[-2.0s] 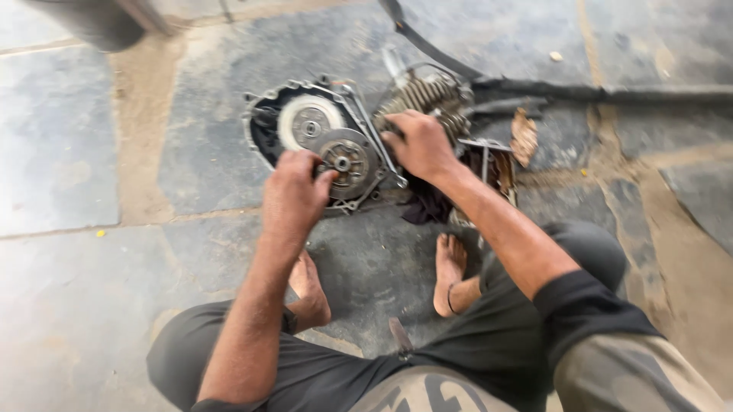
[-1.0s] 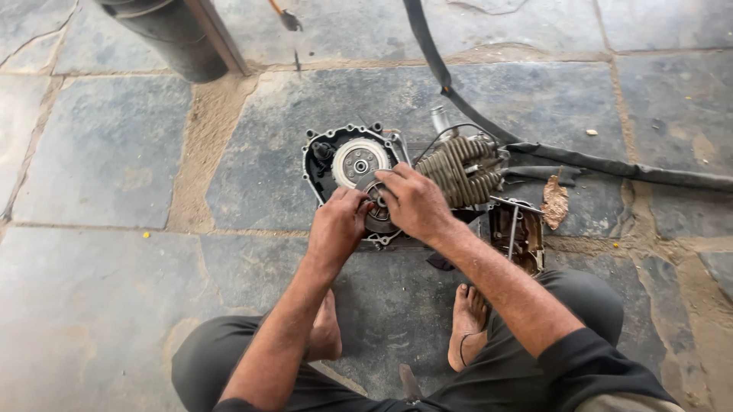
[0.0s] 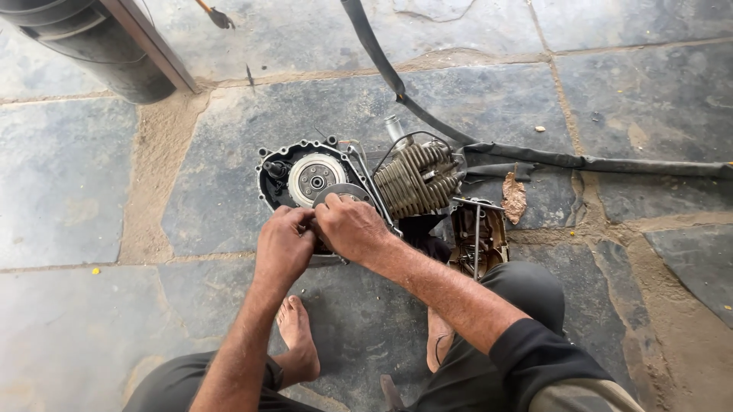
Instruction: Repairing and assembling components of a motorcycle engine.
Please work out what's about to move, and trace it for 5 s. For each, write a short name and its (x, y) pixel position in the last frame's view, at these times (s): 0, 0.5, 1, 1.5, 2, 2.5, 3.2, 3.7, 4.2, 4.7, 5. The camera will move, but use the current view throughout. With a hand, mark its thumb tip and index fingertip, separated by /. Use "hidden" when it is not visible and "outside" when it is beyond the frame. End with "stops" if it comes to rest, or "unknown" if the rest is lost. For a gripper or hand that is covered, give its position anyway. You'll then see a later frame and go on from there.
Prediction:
small dark bolt: hidden hidden hidden hidden hidden hidden (322, 201) (338, 210) (352, 205) (387, 171) (377, 174)
left hand: (308, 232)/(313, 214) (302, 230)/(309, 210) (300, 224)/(304, 206) (298, 222)/(302, 206) (305, 223)/(306, 212) (308, 221)/(308, 212) (317, 205)/(321, 198) (332, 214)/(338, 202) (348, 217)/(351, 206) (317, 201)/(324, 187) (311, 204)/(317, 198)
right hand: (324, 221)/(332, 220) (317, 225)/(327, 214) (326, 227)/(321, 218) (323, 225)/(321, 218) (325, 225)/(323, 217) (322, 226)/(322, 214) (324, 202)/(323, 200) (344, 218)/(340, 207) (357, 217)/(349, 203) (387, 180)/(384, 161) (385, 185)/(384, 163)

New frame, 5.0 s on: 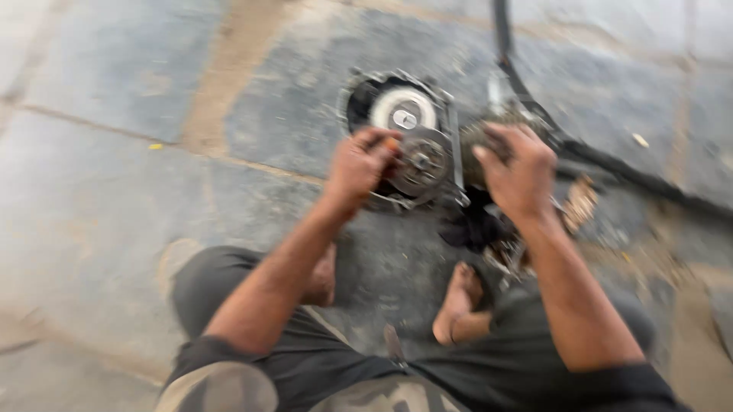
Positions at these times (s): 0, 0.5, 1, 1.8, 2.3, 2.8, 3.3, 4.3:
small dark bolt: (474, 134) (452, 135) hidden hidden hidden hidden hidden hidden
left hand: (395, 143)/(401, 139) (392, 145)/(393, 137) (398, 150)/(401, 142) (404, 154)/(408, 146) (399, 151)/(402, 142) (407, 150)/(407, 142) (412, 156)/(412, 148) (414, 154)/(415, 147)
right hand: (478, 148)/(487, 124) (455, 154)/(454, 137) (430, 150)/(442, 146) (438, 160)/(437, 154) (441, 161)/(442, 151) (438, 160)/(435, 144) (439, 161)/(440, 152) (439, 165)/(443, 158)

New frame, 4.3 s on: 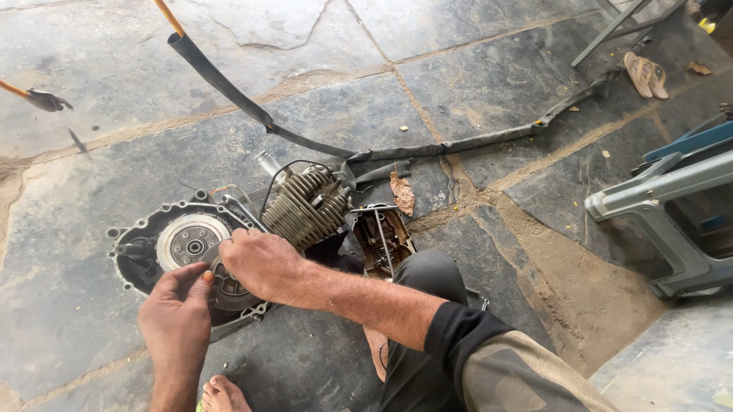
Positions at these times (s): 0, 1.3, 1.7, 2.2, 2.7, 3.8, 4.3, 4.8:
small dark bolt: hidden hidden hidden (240, 267) (227, 266) (257, 242) (242, 275) (238, 273)
left hand: (206, 273)/(204, 265) (210, 268)/(209, 258) (220, 265)/(219, 254) (242, 275)/(239, 262) (227, 271)/(225, 257) (159, 281)/(157, 274) (193, 270)/(190, 265) (197, 273)/(196, 267)
right hand: (240, 263)/(240, 254) (251, 245)/(249, 241) (247, 242)/(243, 237) (246, 258)/(248, 257) (237, 266)/(231, 269) (261, 248)/(259, 236) (243, 283)/(255, 272) (256, 281)/(251, 278)

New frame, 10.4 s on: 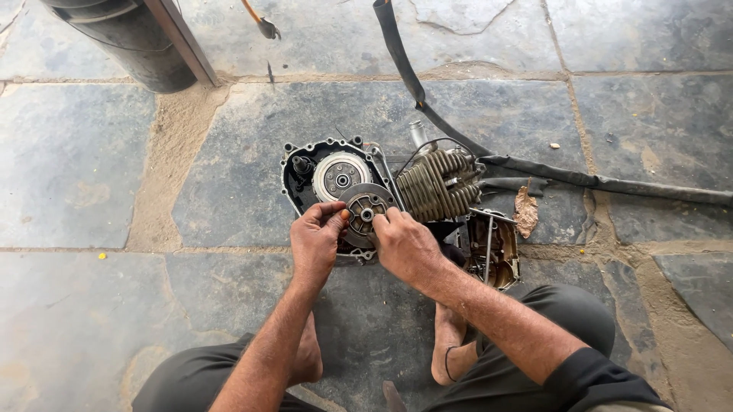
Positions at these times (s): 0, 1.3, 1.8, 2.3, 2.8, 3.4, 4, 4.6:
left hand: (343, 212)/(345, 206) (342, 213)/(344, 206) (343, 212)/(344, 206) (343, 212)/(344, 206) (343, 213)/(344, 207) (377, 229)/(386, 224) (350, 219)/(379, 228) (309, 195)/(323, 210)
right hand: (382, 236)/(384, 230) (382, 242)/(380, 244) (381, 244)/(371, 236) (386, 234)/(379, 228) (382, 242)/(376, 240) (375, 230)/(380, 224) (373, 245)/(369, 238) (433, 177)/(438, 175)

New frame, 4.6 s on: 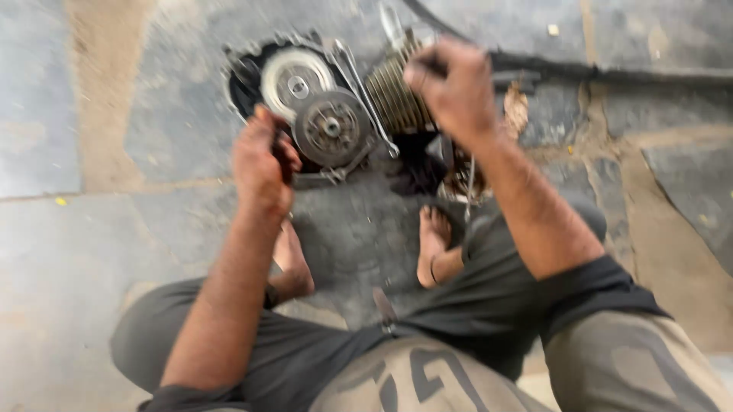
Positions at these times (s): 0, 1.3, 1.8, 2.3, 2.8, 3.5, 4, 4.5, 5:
metal T-handle socket wrench: (471, 189) (472, 156) (513, 110) (455, 30) (371, 105) (375, 146) (368, 136) (369, 107) (394, 112)
left hand: (256, 111)/(278, 128) (292, 114)/(293, 118) (308, 136)/(296, 115) (325, 142)/(298, 109) (331, 150)/(292, 111) stops
right hand: (405, 70)/(412, 66) (461, 160)/(473, 159) (505, 125)/(504, 130) (453, 39)/(432, 42) (379, 122)/(376, 109) (375, 152)/(380, 146) (353, 154)/(363, 157) (363, 130)/(362, 102) (331, 111)/(323, 83)

